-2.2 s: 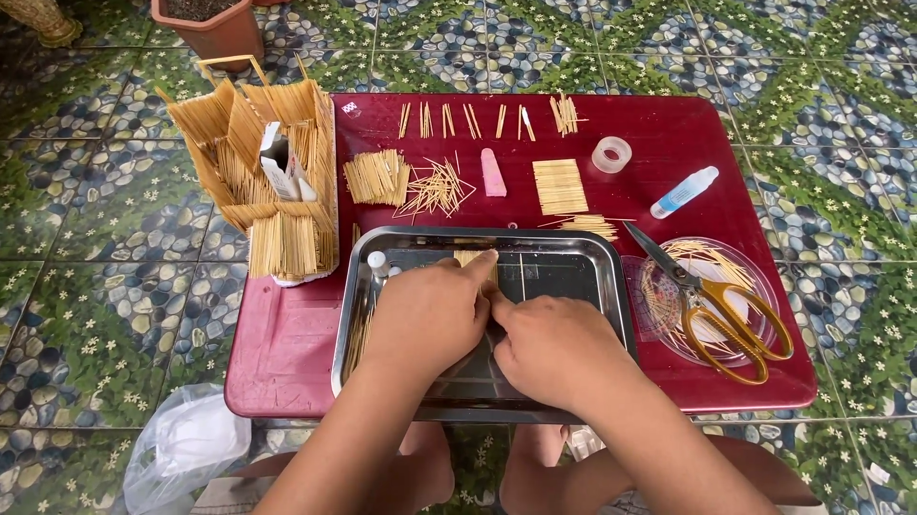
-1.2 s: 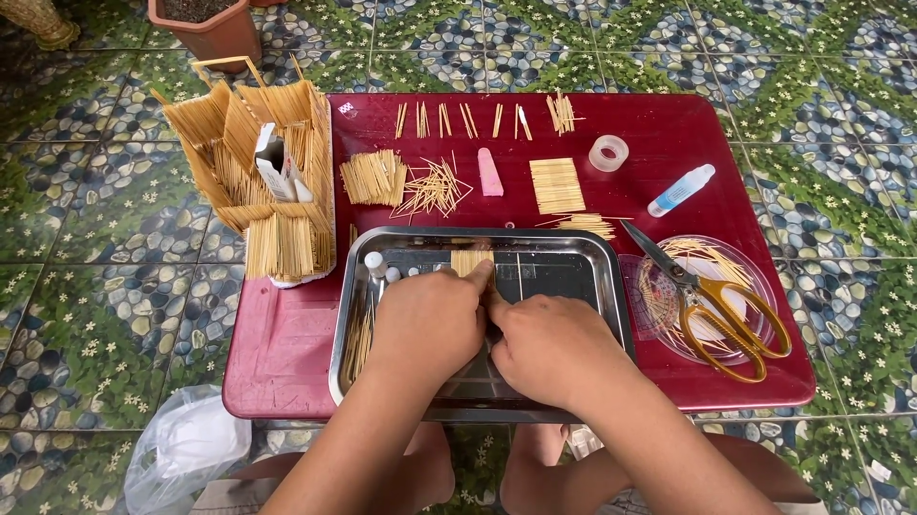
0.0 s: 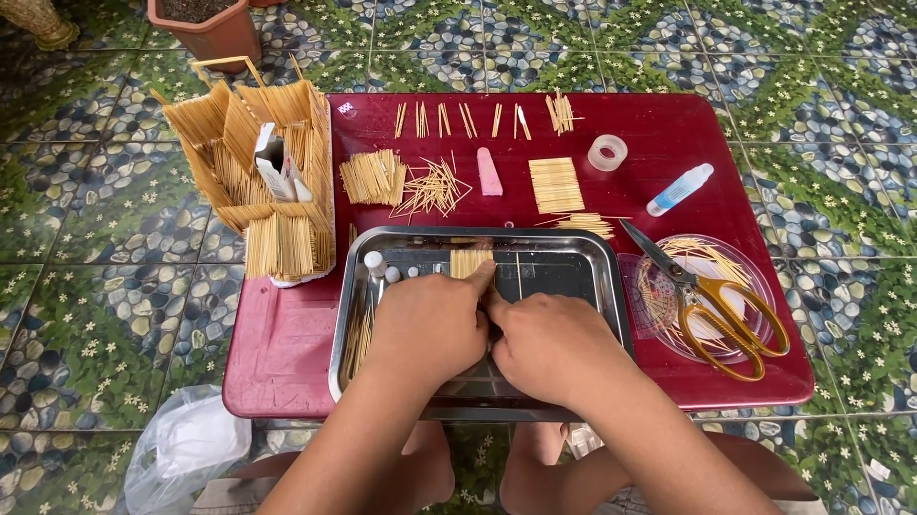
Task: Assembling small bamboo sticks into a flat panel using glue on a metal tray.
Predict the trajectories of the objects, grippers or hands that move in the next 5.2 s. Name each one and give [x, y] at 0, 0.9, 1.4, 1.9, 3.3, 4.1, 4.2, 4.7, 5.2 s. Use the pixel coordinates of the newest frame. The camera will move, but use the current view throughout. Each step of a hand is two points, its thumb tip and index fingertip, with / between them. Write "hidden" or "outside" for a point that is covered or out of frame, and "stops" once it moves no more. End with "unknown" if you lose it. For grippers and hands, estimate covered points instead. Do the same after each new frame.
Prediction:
left hand: [469, 311]/[479, 268] [475, 309]/[482, 272] [474, 316]/[483, 264] [469, 318]/[476, 267] [464, 308]/[472, 258] [474, 310]/[477, 289] [470, 307]/[477, 280] [471, 312]/[483, 278] [467, 312]/[486, 265]
right hand: [514, 333]/[511, 319] [515, 337]/[512, 325] [515, 334]/[519, 336] [514, 339]/[515, 330] [518, 339]/[514, 326] [518, 339]/[516, 327] [516, 341]/[515, 331] [518, 335]/[515, 326] [649, 284]/[654, 270]

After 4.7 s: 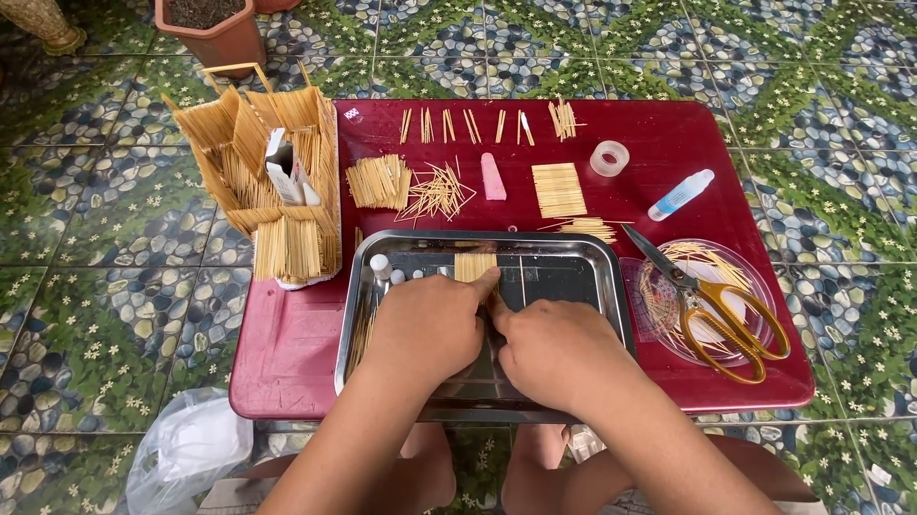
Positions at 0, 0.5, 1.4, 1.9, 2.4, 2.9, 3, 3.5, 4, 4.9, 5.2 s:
clear plastic protractor: [645, 300] [648, 301] [664, 261] [643, 207] [521, 211] [478, 237] [477, 238] [473, 244] stops
right hand: [517, 337]/[514, 328] [647, 285]/[652, 272] [668, 283]/[679, 283] [631, 219]/[680, 126] [542, 222]/[543, 186] [498, 239]/[498, 231] [496, 242]/[498, 234] [495, 247]/[496, 238] stops

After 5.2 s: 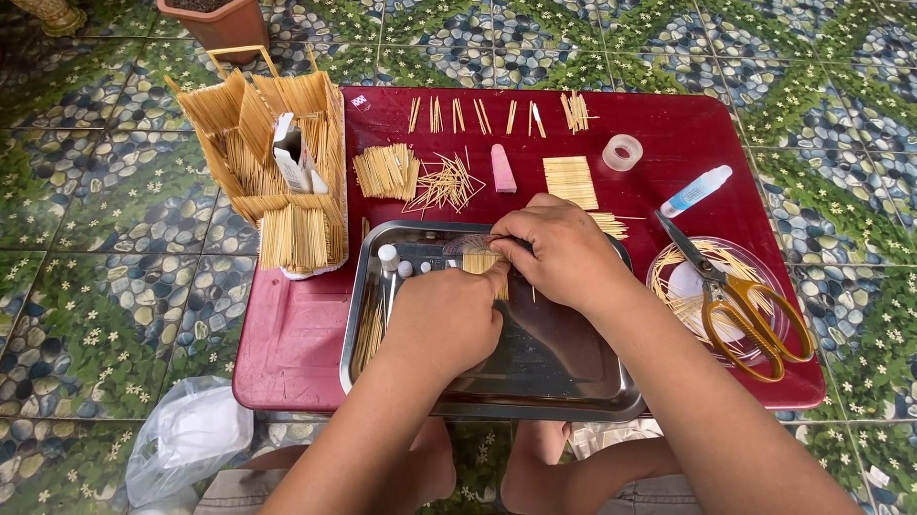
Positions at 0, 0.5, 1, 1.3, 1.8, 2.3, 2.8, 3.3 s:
left hand: [490, 307]/[483, 293] [489, 311]/[484, 298] [479, 326]/[478, 314] [471, 306]/[475, 275] [473, 316]/[469, 315] [461, 307]/[463, 284] [473, 303]/[468, 283] [471, 325]/[470, 312]

